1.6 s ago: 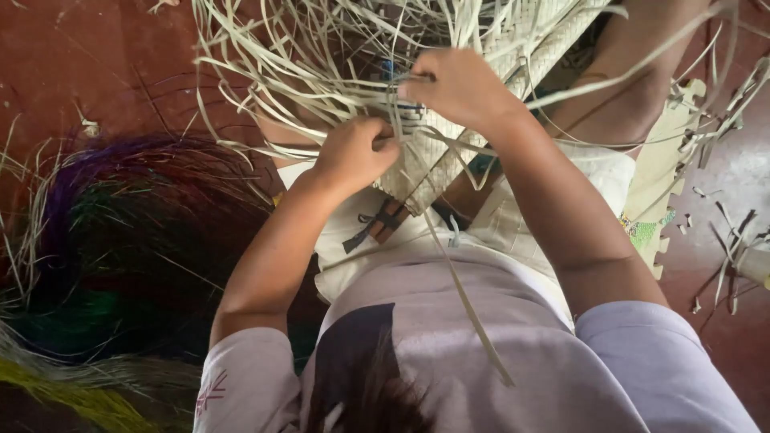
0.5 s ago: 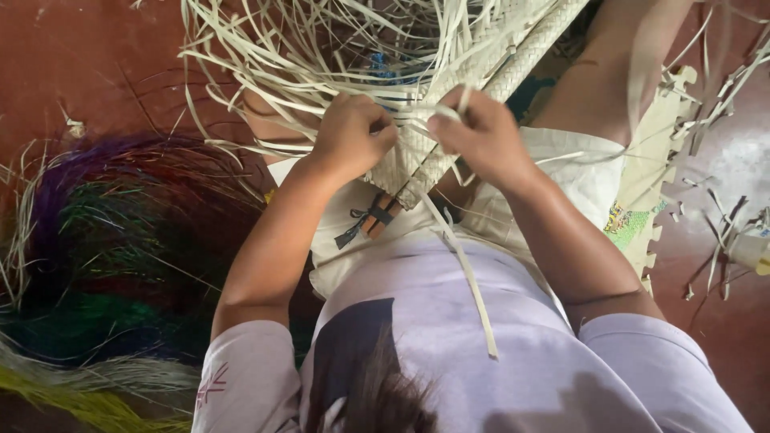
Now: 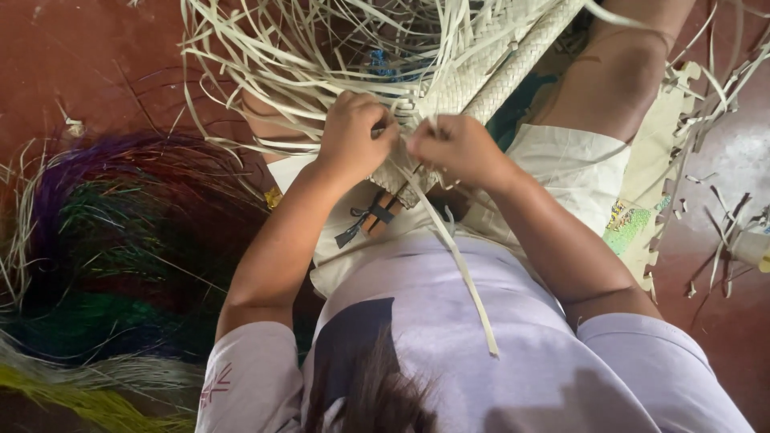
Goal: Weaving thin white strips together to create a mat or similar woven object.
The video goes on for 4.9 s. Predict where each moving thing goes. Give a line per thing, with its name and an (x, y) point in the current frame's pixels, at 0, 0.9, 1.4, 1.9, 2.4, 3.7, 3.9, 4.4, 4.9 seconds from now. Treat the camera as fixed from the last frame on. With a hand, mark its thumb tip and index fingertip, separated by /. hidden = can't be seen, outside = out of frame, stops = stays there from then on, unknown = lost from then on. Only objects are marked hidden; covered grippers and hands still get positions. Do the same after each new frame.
partly woven white mat with loose strips: (463, 78) (467, 79) (463, 80) (460, 80) (463, 70) (487, 73) (479, 64) (469, 73) (463, 77)
left hand: (397, 130)/(387, 130) (405, 132)/(400, 130) (407, 128)/(394, 130) (400, 125)/(389, 123) (403, 128)/(387, 121) (409, 164)/(406, 157) (394, 122)/(387, 113) (387, 128)/(379, 121) (387, 131)/(382, 127)
right hand: (410, 149)/(410, 151) (420, 142)/(436, 138) (418, 128)/(410, 128) (425, 101)/(421, 107) (414, 120)/(409, 119) (204, 42)/(251, 62) (354, 65)/(389, 90) (503, 213)/(502, 185) (427, 309)/(393, 236)

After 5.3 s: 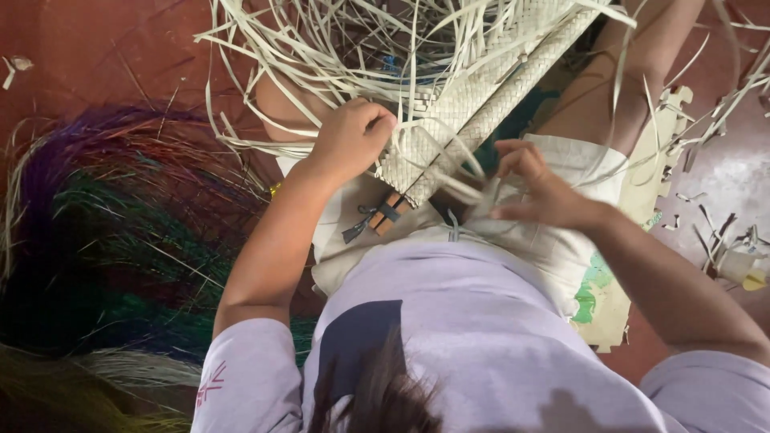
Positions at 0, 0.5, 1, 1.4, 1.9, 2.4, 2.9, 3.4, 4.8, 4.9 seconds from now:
right hand: (496, 221)/(502, 175) (412, 110)/(406, 104) (415, 105)/(414, 93) (410, 140)/(407, 135) (452, 117)/(443, 117) (406, 147)/(412, 153) (420, 121)/(408, 130) (425, 75)/(406, 89) (449, 90)/(448, 93) (432, 125)/(427, 129)

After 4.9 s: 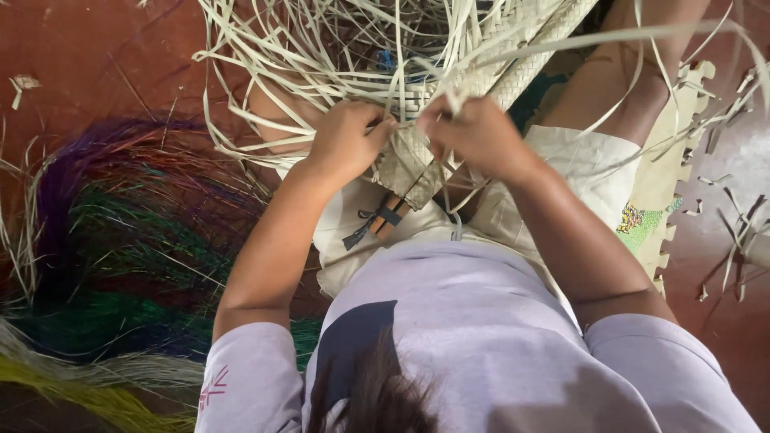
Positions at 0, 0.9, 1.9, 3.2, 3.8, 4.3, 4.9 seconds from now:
left hand: (394, 122)/(385, 125) (402, 123)/(383, 142) (413, 119)/(396, 138) (410, 120)/(376, 136) (413, 122)/(391, 138) (413, 122)/(392, 115) (421, 123)/(401, 99)
right hand: (427, 128)/(423, 131) (427, 43)/(428, 50) (424, 143)/(429, 140) (429, 140)/(420, 138) (598, 76)/(557, 49) unknown

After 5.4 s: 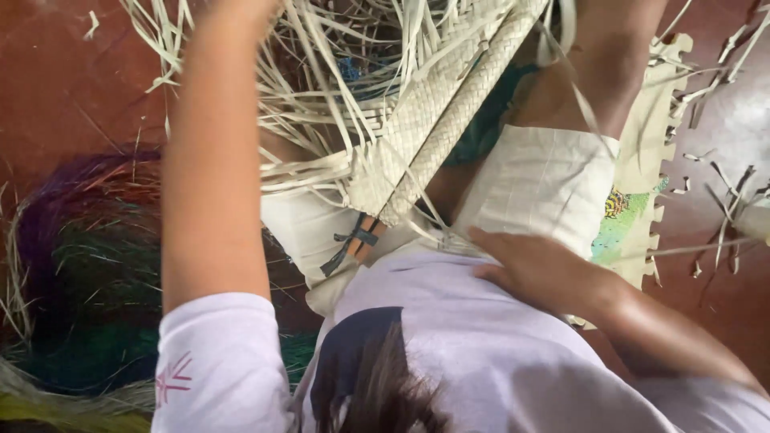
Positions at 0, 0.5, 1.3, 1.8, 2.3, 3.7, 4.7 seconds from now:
partly woven white mat with loose strips: (429, 101) (425, 91) (432, 83) (442, 81) (446, 77) (439, 78) (429, 82)
right hand: (479, 268)/(470, 230) (487, 186)/(478, 176) outside/(440, 16) (452, 10)/(461, 28) (451, 61)/(461, 80) (445, 179)/(441, 174) (386, 159)/(381, 152)

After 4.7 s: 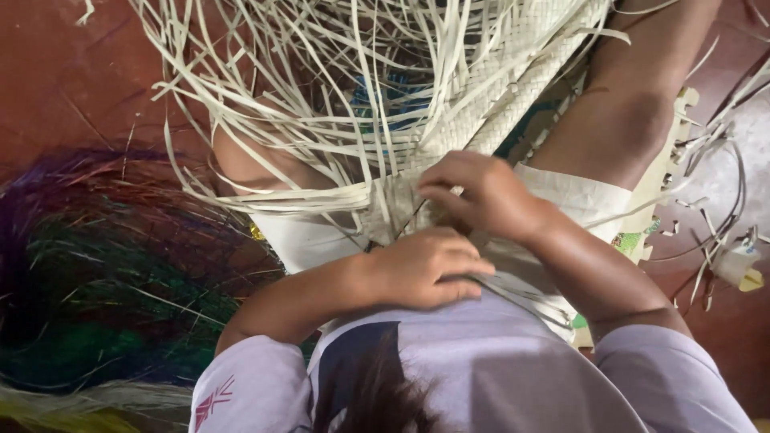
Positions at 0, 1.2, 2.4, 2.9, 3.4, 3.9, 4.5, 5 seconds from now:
partly woven white mat with loose strips: (469, 118) (461, 111) (468, 111) (457, 112) (463, 114) (470, 133) (485, 133) (488, 153)
left hand: (479, 292)/(492, 272) (345, 131)/(344, 138) (337, 160)/(320, 156) unknown
right hand: (415, 190)/(410, 183) (420, 174)/(417, 168) (402, 165)/(398, 161) (397, 176)/(410, 180) (420, 162)/(423, 158) (505, 75)/(488, 82) (448, 148)/(433, 133) (376, 193)/(365, 183)

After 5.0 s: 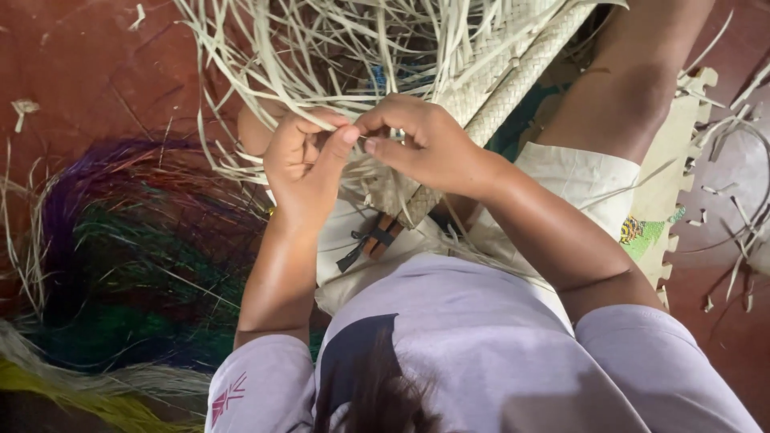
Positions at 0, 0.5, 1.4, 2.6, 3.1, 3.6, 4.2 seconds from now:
partly woven white mat with loose strips: (467, 96) (446, 114) stops
left hand: (350, 128)/(342, 122) (325, 150)/(325, 151) (290, 160)/(303, 166) (381, 177)/(397, 151) (389, 184)/(408, 196) (410, 194)/(400, 210) (411, 193)/(399, 193)
right hand: (365, 142)/(356, 133) (337, 165)/(321, 165) (326, 194)/(312, 177) (413, 193)/(416, 198) (410, 198)/(404, 173) (420, 175)/(419, 164) (424, 195)/(417, 166)

